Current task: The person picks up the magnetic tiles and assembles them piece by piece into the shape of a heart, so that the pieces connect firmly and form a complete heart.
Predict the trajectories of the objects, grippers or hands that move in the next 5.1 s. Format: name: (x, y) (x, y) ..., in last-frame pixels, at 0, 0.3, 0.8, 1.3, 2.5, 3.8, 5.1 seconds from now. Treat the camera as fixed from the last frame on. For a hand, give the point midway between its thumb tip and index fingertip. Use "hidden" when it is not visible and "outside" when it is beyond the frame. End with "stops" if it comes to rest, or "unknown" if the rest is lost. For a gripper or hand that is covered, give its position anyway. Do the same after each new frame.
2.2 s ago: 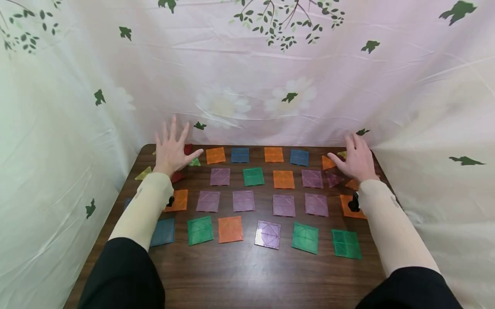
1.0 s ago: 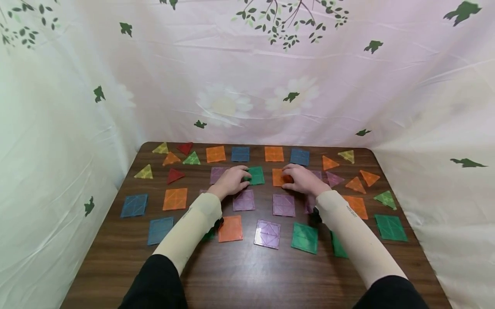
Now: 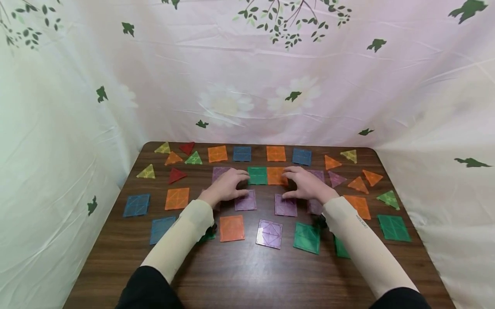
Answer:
purple square tile: (285, 205) (284, 204) (279, 197) (279, 193) hidden (268, 198) (268, 198)
purple square tile: (220, 173) (220, 173) (220, 173) (220, 173) (224, 173) (247, 165) (246, 165)
left hand: (253, 187) (252, 204) (253, 207) (260, 205) (229, 170) (254, 164) (244, 171)
right hand: (286, 188) (287, 209) (282, 203) (281, 194) unknown

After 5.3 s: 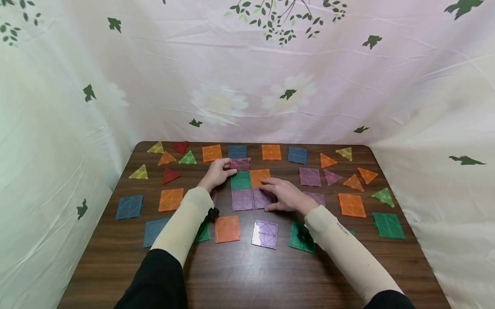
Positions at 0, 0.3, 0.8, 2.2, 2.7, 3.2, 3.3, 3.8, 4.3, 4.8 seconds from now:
orange square tile: (271, 152) (271, 152) (271, 152) (270, 151) (270, 151) (273, 156) (272, 156) (265, 165) stops
left hand: (239, 171) (240, 170) (241, 172) (237, 161) (236, 160) (237, 160) (237, 160) (237, 160) (242, 160) (233, 158)

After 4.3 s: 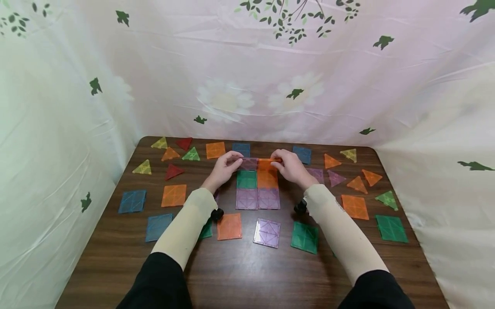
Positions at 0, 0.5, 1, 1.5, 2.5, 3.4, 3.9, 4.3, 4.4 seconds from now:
blue square tile: (241, 150) (241, 150) (241, 150) (242, 150) (235, 154) (233, 180) (238, 177) stops
left hand: (245, 159) (237, 156) (237, 149) (242, 149) (232, 150) (234, 179) (239, 181) stops
right hand: (275, 162) (280, 169) (278, 172) (278, 172) (278, 174) (278, 164) stops

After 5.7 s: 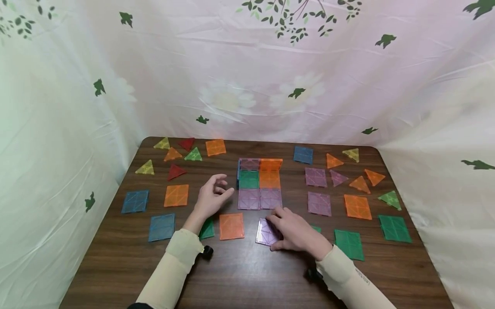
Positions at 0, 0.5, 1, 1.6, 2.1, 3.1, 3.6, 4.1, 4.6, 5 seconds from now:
purple square tile: (268, 232) (277, 216) (285, 178) (284, 173) stops
orange square tile: (216, 148) (216, 148) (216, 148) (216, 148) (219, 147) (220, 149) (218, 151) (215, 148) (219, 170) (230, 189)
left hand: (232, 184) (230, 186) (233, 187) (221, 167) (219, 151) (219, 150) (215, 148) (213, 151) (222, 168) (236, 189)
right hand: (271, 236) (283, 217) (292, 181) (289, 177) (288, 177) (287, 182) (287, 183) (290, 185) stops

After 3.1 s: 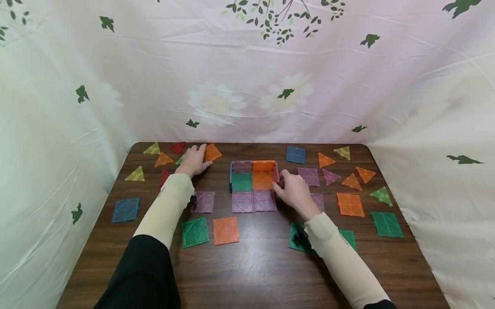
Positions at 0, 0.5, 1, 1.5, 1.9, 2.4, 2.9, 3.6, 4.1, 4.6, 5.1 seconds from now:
orange square tile: (211, 153) (209, 154) (206, 152) (210, 174) (222, 193) (230, 200) stops
blue square tile: (295, 155) (295, 155) (295, 155) (295, 155) (295, 155) (295, 155) (295, 155) (295, 155) (296, 155) (296, 154) (301, 167)
left hand: (211, 153) (206, 152) (203, 154) (213, 172) (228, 192) (235, 201) (235, 200) (234, 200) stops
right hand: (280, 183) (280, 184) (283, 186) (284, 186) (285, 187) (284, 188) (287, 190) (311, 204) (304, 157) (303, 153) (308, 169)

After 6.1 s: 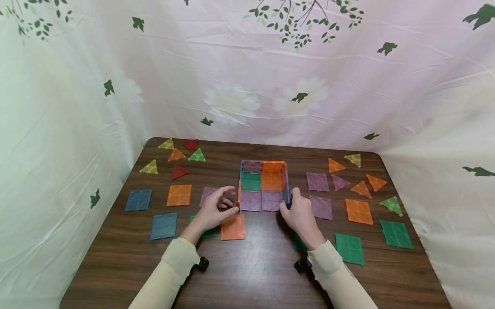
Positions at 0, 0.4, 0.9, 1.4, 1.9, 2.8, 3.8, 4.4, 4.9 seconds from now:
purple square tile: (317, 182) (317, 182) (316, 181) (316, 181) (315, 170) (268, 197) (273, 205) stops
orange square tile: (233, 227) (233, 227) (233, 227) (233, 227) (233, 227) (232, 233) (252, 192) (255, 193) (255, 202)
left hand: (239, 200) (235, 199) (234, 200) (235, 201) (238, 216) (238, 236) (260, 194) (262, 196) (259, 205)
right hand: (292, 202) (302, 191) (318, 181) (318, 182) (319, 166) (270, 198) (276, 204) (278, 208) (279, 209)

